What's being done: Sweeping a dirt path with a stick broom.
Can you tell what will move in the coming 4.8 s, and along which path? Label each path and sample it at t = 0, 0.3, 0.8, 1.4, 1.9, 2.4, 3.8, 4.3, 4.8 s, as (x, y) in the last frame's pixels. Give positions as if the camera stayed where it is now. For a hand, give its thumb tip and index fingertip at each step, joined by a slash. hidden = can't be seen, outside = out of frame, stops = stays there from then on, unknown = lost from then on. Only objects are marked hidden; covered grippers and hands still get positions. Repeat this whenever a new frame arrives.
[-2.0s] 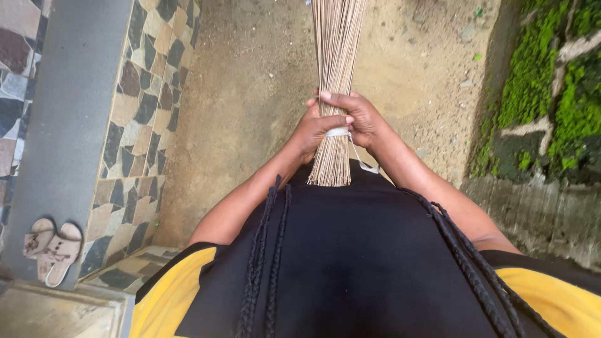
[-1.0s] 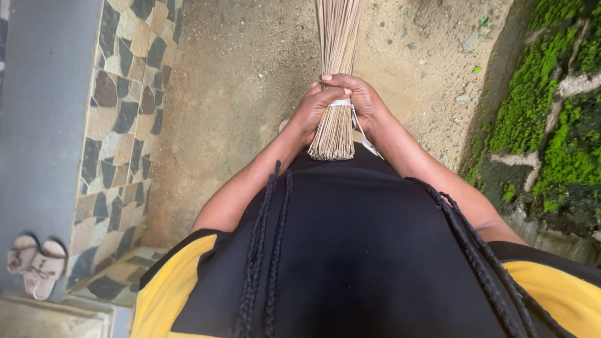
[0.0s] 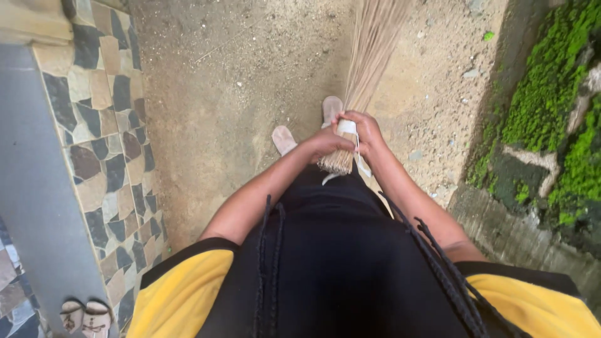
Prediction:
stick broom: (369, 61) (409, 69) (329, 46) (293, 45) (330, 87) (316, 99) (275, 86) (235, 101) (251, 52)
left hand: (354, 149)/(355, 132) (374, 149)/(371, 140) (347, 103)/(346, 102) (317, 102)/(309, 99) (358, 124)/(354, 128) (370, 133)/(369, 134) (320, 114)/(320, 115) (303, 120)/(304, 120) (292, 125)/(284, 120)
right hand: (343, 113)/(339, 117) (373, 112)/(371, 113) (329, 93)/(336, 82) (299, 91)/(303, 74) (338, 111)/(345, 101) (348, 131)/(349, 116) (298, 111)/(302, 99) (279, 124)/(273, 108) (264, 107)/(266, 89)

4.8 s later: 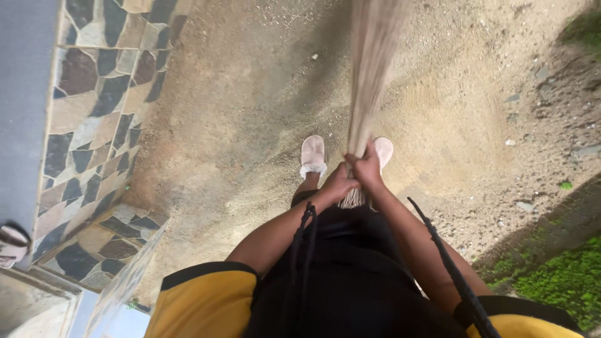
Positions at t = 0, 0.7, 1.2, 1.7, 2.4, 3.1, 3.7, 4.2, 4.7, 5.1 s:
stick broom: (369, 80) (433, 26) (408, 56) (329, 67) (297, 45) (285, 24) (309, 43) (368, 20) (473, 32) (468, 85)
left hand: (360, 186)/(351, 168) (398, 135)/(383, 115) (418, 142)/(416, 134) (394, 120)/(393, 120) (351, 108)/(349, 109) (337, 87)/(336, 87) (368, 105)/(368, 109) (400, 128)/(391, 112) (437, 145)/(420, 130) (453, 165)/(445, 158)
right hand: (345, 153)/(359, 132) (392, 96)/(404, 77) (405, 115)/(414, 103) (365, 109)/(360, 90) (323, 92)/(331, 74) (314, 65)/(313, 47) (341, 95)/(343, 82) (379, 104)/(385, 80) (443, 98)/(458, 80) (458, 131)/(460, 124)

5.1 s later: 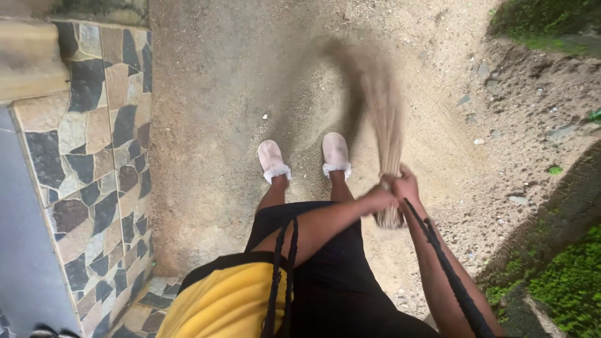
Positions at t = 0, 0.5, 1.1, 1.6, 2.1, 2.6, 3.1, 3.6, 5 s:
stick broom: (387, 127) (389, 135) (377, 114) (366, 98) (309, 54) (310, 28) (356, 22) (417, 2) outside
left hand: (396, 205)/(392, 195) (345, 212)/(344, 207) (324, 173)/(321, 162) (294, 173)/(295, 133) (295, 145)/(285, 126) (307, 125)/(298, 114) (331, 99)/(323, 91) (386, 95)/(375, 86) (420, 64)/(391, 52)
right hand: (385, 177)/(388, 166) (338, 184)/(342, 182) (326, 146)/(336, 145) (294, 145)/(303, 142) (279, 119)/(291, 105) (289, 97)/(299, 87) (322, 68)/(326, 71) (372, 66)/(374, 62) (407, 25)/(408, 17)

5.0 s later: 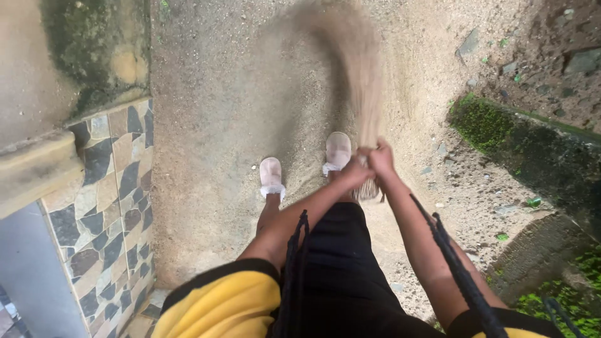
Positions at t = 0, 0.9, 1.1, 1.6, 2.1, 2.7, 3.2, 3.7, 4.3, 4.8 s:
stick broom: (366, 94) (325, 63) (227, 111) (292, 60) (253, 54) (300, 77) (311, 107) (321, 73) (316, 62) (289, 32)
left hand: (373, 176)/(354, 155) (326, 154)/(315, 134) (300, 179)/(294, 167) (302, 150)/(294, 133) (280, 117)/(281, 105) (321, 159)/(320, 144) (350, 191)/(324, 163) (349, 183)/(339, 164) (329, 165)/(320, 145) (292, 146)/(282, 126)
right hand: (361, 151)/(364, 139) (307, 124)/(316, 105) (269, 164)/(272, 135) (281, 122)/(286, 97) (253, 101)/(256, 87) (302, 137)/(309, 119) (325, 175)/(328, 150) (328, 161)/(341, 134) (306, 138)/(320, 107) (266, 110)/(275, 88)

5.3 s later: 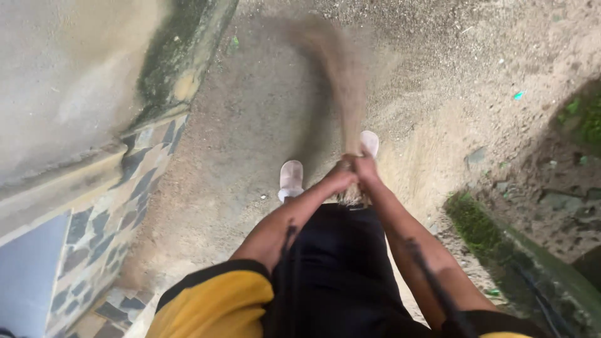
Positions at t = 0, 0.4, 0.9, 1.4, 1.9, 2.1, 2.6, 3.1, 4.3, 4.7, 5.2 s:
stick broom: (349, 99) (361, 89) (417, 70) (377, 45) (370, 58) (444, 44) (433, 101) (418, 130) (438, 144) (455, 69) (474, 76)
left hand: (358, 179)/(357, 172) (365, 178)/(369, 184) (388, 161)/(373, 142) (366, 125)/(362, 108) (378, 147)/(362, 132) (398, 132)/(387, 111) (410, 181)/(395, 166) (421, 216)/(403, 198) (364, 187)/(362, 175) (412, 137)/(406, 117) (430, 145)/(418, 129)
right hand: (344, 155)/(348, 145) (361, 163)/(367, 152) (386, 124)/(396, 108) (358, 100)/(363, 88) (363, 120)/(368, 103) (406, 91)/(426, 78) (413, 151)/(423, 141) (408, 193)/(417, 172) (384, 158)/(386, 157) (413, 107)/(421, 100) (434, 113)/(439, 111)

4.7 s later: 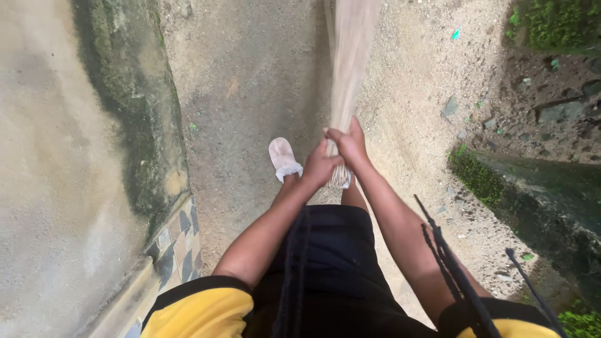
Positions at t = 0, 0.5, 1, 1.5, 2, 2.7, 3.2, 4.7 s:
stick broom: (346, 80) (370, 72) (314, 124) (353, 140) (362, 87) (438, 30) outside outside
left hand: (342, 155)/(332, 137) (365, 150)/(353, 136) (300, 204)/(302, 184) (314, 203)/(313, 185) (320, 177)/(316, 155) (382, 138)/(372, 116) (414, 96)/(399, 77) (375, 92)/(363, 76)
right hand: (327, 131)/(335, 118) (351, 124)/(359, 115) (287, 177)/(291, 171) (307, 177)/(308, 176) (310, 154)/(317, 146) (372, 111)/(377, 100) (398, 71)/(404, 61) (353, 74)/(354, 76)

